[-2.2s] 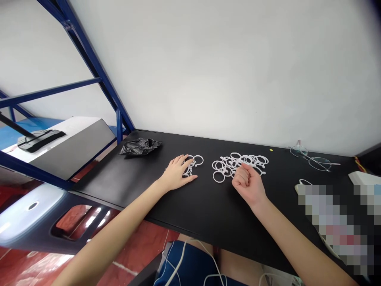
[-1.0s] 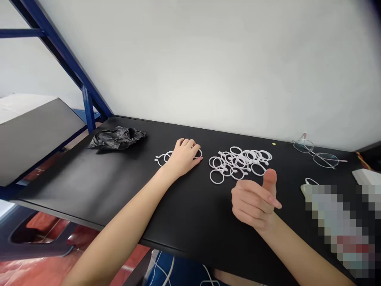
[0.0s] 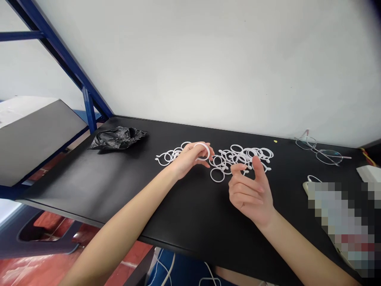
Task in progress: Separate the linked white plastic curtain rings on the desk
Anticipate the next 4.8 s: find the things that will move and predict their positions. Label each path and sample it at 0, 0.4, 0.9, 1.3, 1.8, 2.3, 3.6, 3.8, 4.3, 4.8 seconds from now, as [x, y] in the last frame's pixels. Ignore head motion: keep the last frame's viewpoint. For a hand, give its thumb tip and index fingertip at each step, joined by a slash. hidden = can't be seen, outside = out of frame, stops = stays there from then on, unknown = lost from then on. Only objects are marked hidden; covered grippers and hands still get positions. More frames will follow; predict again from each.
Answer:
white plastic curtain ring: [202, 152] [208, 152] [211, 157] [212, 161] [212, 168] [214, 166] [214, 170] [216, 169] [214, 163] [216, 163]
left hand: [209, 148]/[202, 157] [216, 149]/[216, 167] [213, 143]/[230, 163] [216, 146]/[230, 167] [217, 151]/[225, 175] [216, 152]/[225, 172] [221, 151]/[222, 168] [223, 153]/[225, 169] [227, 155]/[226, 161] [228, 156]/[225, 164]
right hand: [252, 156]/[247, 168] [249, 157]/[245, 167] [232, 165]/[226, 174] [226, 168]/[214, 174] [224, 173]/[223, 179] [221, 175]/[226, 177] [219, 175]/[217, 182] [220, 174]/[221, 181] [218, 171]/[220, 181] [220, 173]/[217, 177]

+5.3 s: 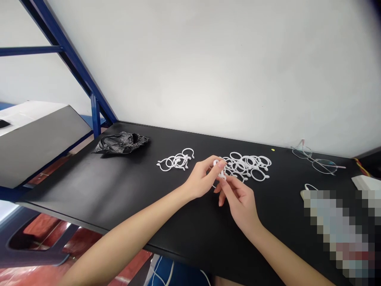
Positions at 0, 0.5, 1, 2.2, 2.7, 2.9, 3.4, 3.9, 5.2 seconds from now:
white plastic curtain ring: [218, 168] [218, 169] [220, 174] [215, 174] [214, 170] [214, 169] [224, 174] [224, 177] [222, 182]
left hand: [224, 161]/[228, 169] [220, 160]/[223, 174] [222, 173]/[227, 175] [219, 170]/[221, 173] [220, 168]/[219, 170] [224, 168]/[219, 170] [226, 170]/[222, 178] [225, 175]/[222, 185] [222, 178]/[222, 189]
right hand: [220, 179]/[215, 181] [219, 180]/[216, 182] [217, 183]/[217, 187] [218, 183]/[217, 185] [220, 181]/[216, 180] [223, 180]/[219, 179] [228, 179]/[225, 187] [228, 182]/[223, 199] [228, 187]/[227, 206]

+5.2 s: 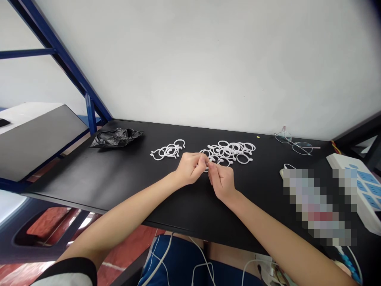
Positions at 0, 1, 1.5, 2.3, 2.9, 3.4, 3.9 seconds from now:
white plastic curtain ring: [207, 161] [207, 164] [208, 161] [213, 153] [212, 155] hidden hidden
left hand: [205, 156]/[207, 168] [205, 157]/[207, 168] [207, 156]/[209, 165] [209, 156]/[211, 148] [205, 158]/[210, 158] [186, 146]/[181, 139] [189, 147]/[188, 140]
right hand: [210, 164]/[211, 182] [212, 164]/[211, 183] [213, 161]/[211, 180] [213, 156]/[212, 157] [219, 154]/[220, 151] stops

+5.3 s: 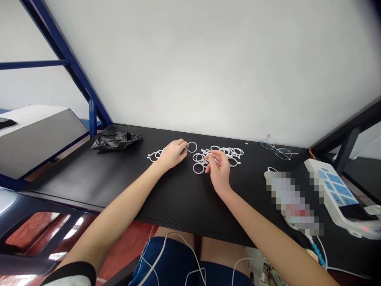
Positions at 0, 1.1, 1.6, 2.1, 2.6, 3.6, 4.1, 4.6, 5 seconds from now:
white plastic curtain ring: [192, 147] [208, 161] [212, 167] [216, 164] [212, 166] [206, 171] [206, 172] [206, 171] [199, 157]
left hand: [185, 150]/[188, 149] [206, 167]/[205, 169] [212, 169]/[210, 170] [215, 181]/[213, 156] [211, 172]/[210, 160] [208, 180]/[207, 175] [207, 181]/[206, 176] [207, 181]/[207, 176] [203, 164]/[200, 154]
right hand: [210, 155]/[210, 154] [206, 159]/[199, 152] [204, 163]/[209, 173] [220, 152]/[206, 161] [212, 156]/[201, 150] [209, 159]/[194, 156] [209, 159]/[194, 157] [208, 159]/[194, 158] [235, 148]/[220, 148]

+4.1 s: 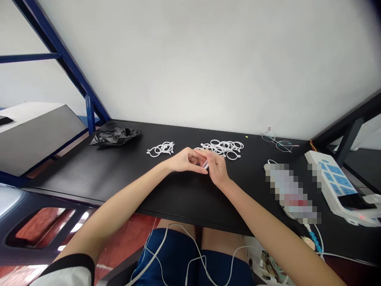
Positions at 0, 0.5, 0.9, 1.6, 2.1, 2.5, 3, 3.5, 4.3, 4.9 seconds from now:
white plastic curtain ring: [205, 164] [205, 164] [199, 151] [196, 152] [195, 152] [196, 151] stops
small bunch of white curtain rings: [161, 149] [161, 149] [161, 149] [161, 149] [161, 149] [161, 149] [161, 149] [160, 147] [167, 146] [170, 149]
left hand: [207, 174]/[206, 170] [207, 174]/[206, 170] [203, 158]/[199, 148] [200, 156]/[196, 150] [198, 156]/[196, 149] [198, 156]/[196, 148] [197, 155]/[195, 146] [176, 143]/[165, 139] [179, 139]/[172, 140] [176, 136]/[171, 139]
right hand: [208, 152]/[193, 150] [208, 153]/[193, 152] [235, 141]/[220, 141] [231, 141]/[219, 144] [230, 141]/[219, 144] [227, 142]/[218, 146] [224, 151]/[220, 150] [224, 152]/[222, 153] stops

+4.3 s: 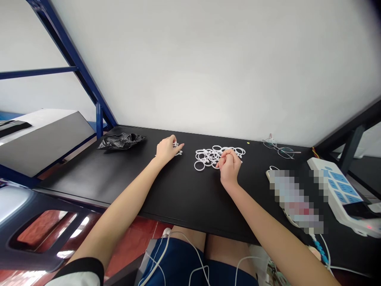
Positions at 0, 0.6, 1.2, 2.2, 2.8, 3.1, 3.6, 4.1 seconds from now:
white plastic curtain ring: [176, 145] [176, 144] [176, 143] [181, 136] [201, 148] [203, 149] [199, 152] [197, 156]
left hand: [182, 144]/[175, 145] [179, 142]/[174, 145] [177, 144]/[174, 147] [185, 141]/[189, 138] [200, 156]/[209, 149] [200, 162]/[212, 149] [196, 151]/[199, 147] [199, 151]/[195, 157]
right hand: [225, 157]/[223, 158] [226, 157]/[223, 159] [225, 157]/[223, 158] [224, 157]/[221, 159] [203, 155]/[202, 166] [202, 156]/[203, 163] [201, 157]/[200, 161] [195, 164]/[197, 168]

